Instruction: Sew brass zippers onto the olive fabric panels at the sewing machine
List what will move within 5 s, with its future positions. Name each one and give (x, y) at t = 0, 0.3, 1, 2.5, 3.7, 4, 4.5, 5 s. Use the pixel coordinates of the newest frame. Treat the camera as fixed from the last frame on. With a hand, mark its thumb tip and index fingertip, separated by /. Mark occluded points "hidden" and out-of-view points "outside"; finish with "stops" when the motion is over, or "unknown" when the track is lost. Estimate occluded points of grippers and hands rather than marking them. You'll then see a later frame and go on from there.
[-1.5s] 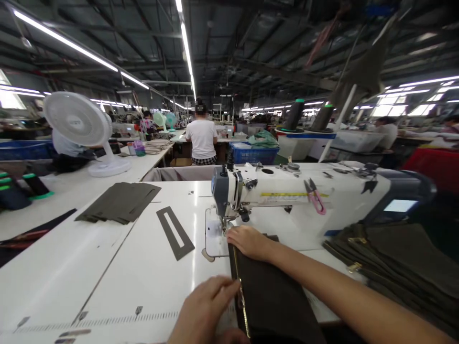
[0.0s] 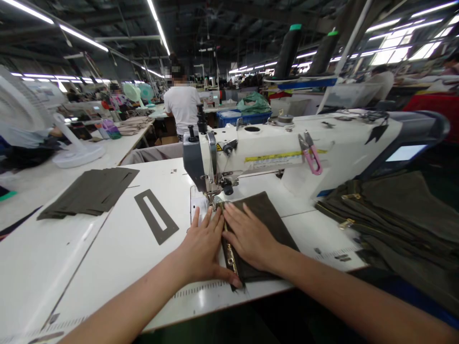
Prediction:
olive fabric panel with brass zipper: (257, 239) (255, 245) (248, 242) (250, 238) (255, 233) (256, 233) (253, 242) (245, 229)
olive rectangular slotted zipper facing: (156, 215) (156, 215) (185, 253) (218, 257) (208, 245) (208, 245) (221, 253) (222, 241)
left hand: (241, 278)/(229, 216) (242, 287)/(228, 216) (176, 293)/(185, 262) (210, 231)/(214, 228) unknown
right hand: (231, 227)/(228, 208) (233, 227)/(231, 208) (229, 234)/(220, 215) (225, 230)/(214, 214) (227, 230)/(219, 212) (228, 229)/(220, 210) (231, 239)/(215, 220) (227, 229)/(213, 213)

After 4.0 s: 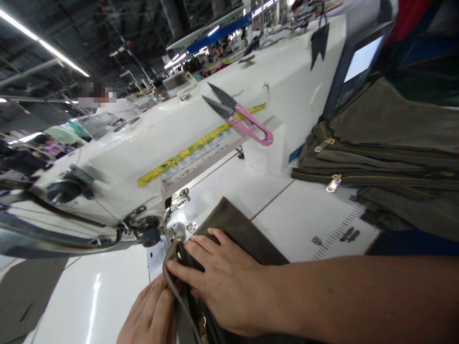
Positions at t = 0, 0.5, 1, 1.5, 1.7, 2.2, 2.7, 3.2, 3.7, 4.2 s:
olive fabric panel with brass zipper: (233, 268) (233, 287) (218, 266) (215, 256) (215, 258) (217, 261) (220, 260) (211, 255) (211, 262) (209, 251)
olive rectangular slotted zipper facing: (186, 308) (196, 323) (190, 299) (187, 291) (187, 293) (188, 296) (192, 296) (187, 286) (174, 288) (176, 274)
right hand: (188, 292)/(171, 263) (205, 293)/(174, 276) (198, 276)/(175, 261) (201, 269)/(173, 258) (199, 269)/(172, 257) (199, 271)/(175, 256) (197, 271)/(174, 255) (191, 269)/(169, 258) outside (192, 341)/(187, 327)

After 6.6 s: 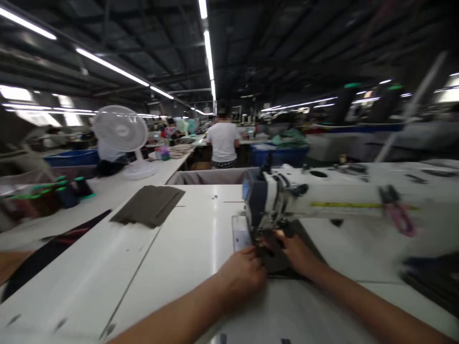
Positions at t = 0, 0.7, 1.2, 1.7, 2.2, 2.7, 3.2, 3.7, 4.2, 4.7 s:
olive fabric panel with brass zipper: (285, 249) (291, 245) (291, 245) (296, 247) (299, 244) (296, 243) (293, 235) (290, 234) stops
olive rectangular slotted zipper facing: (270, 252) (271, 245) (271, 245) (267, 250) (270, 247) (270, 246) (268, 239) (265, 237) stops
left hand: (267, 273)/(262, 276) (266, 264)/(267, 274) (266, 267)/(267, 276) (259, 264)/(270, 261) (265, 259)/(272, 258) (267, 255)/(270, 256) (261, 246)/(264, 246) (256, 243)/(260, 245) stops

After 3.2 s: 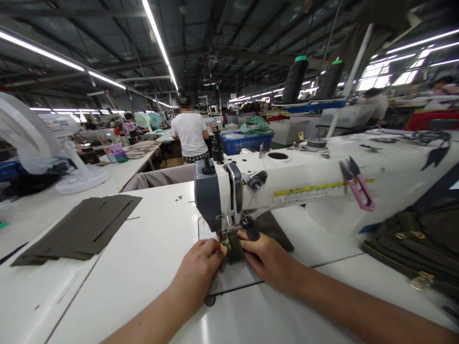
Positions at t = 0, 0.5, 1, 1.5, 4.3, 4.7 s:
olive fabric panel with brass zipper: (260, 233) (257, 232) (255, 231) (256, 231) (279, 269) (278, 276)
olive rectangular slotted zipper facing: (234, 245) (231, 242) (231, 241) (231, 241) (259, 243) (260, 246)
left hand: (225, 257)/(230, 254) (221, 253)/(226, 254) (221, 250)/(227, 254) (221, 252)/(226, 253) outside/(318, 282) (225, 266)/(231, 263)
right hand: (245, 251)/(235, 258) (243, 243)/(240, 251) stops

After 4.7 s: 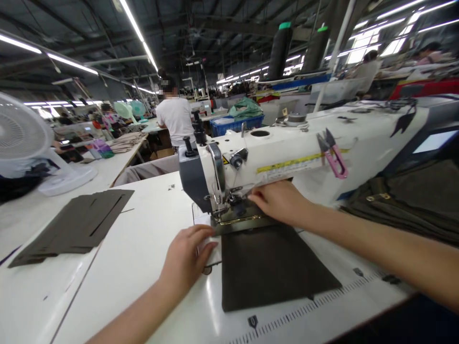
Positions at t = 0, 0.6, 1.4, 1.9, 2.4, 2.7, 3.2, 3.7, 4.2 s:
olive fabric panel with brass zipper: (264, 244) (260, 242) (259, 241) (257, 236) (257, 235) (257, 237) (242, 275) (230, 288) (230, 280)
olive rectangular slotted zipper facing: (247, 222) (257, 215) (264, 217) (259, 211) (257, 209) (255, 210) (240, 255) (245, 272) (244, 263)
left hand: (217, 242)/(222, 239) (214, 234)/(221, 231) (220, 236)/(225, 232) (217, 230)/(220, 232) (212, 229)/(218, 231) (213, 228)/(217, 229) (220, 273)/(232, 269) (219, 252)/(227, 245) (231, 267)/(243, 255)

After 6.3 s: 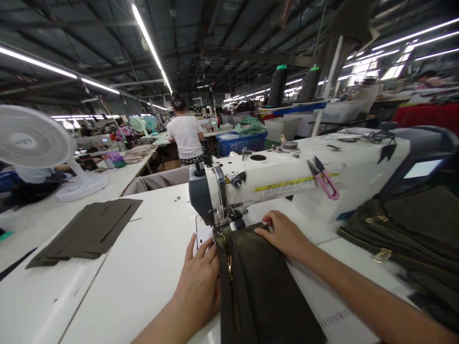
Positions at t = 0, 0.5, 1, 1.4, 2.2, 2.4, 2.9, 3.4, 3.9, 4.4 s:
olive fabric panel with brass zipper: (265, 285) (271, 276) (267, 277) (267, 275) (260, 268) (263, 268) (262, 263) stops
olive rectangular slotted zipper facing: (232, 287) (240, 293) (238, 294) (241, 291) (235, 282) (232, 276) stops
left hand: (217, 279)/(232, 254) (223, 278)/(229, 266) (217, 277)/(227, 251) (220, 277)/(230, 252) (219, 270)/(229, 249) (216, 270)/(229, 253) (218, 269)/(229, 263) (219, 270)/(236, 261) (219, 279)/(231, 271) (236, 261)/(237, 263)
right hand: (258, 229)/(264, 226) (262, 218)/(266, 220) (233, 258)/(223, 243) (235, 257)/(225, 243) outside/(234, 291) (244, 326)/(228, 299) (249, 309)/(228, 295) (247, 305)/(228, 289) (248, 306)/(229, 290) (249, 306)/(231, 293)

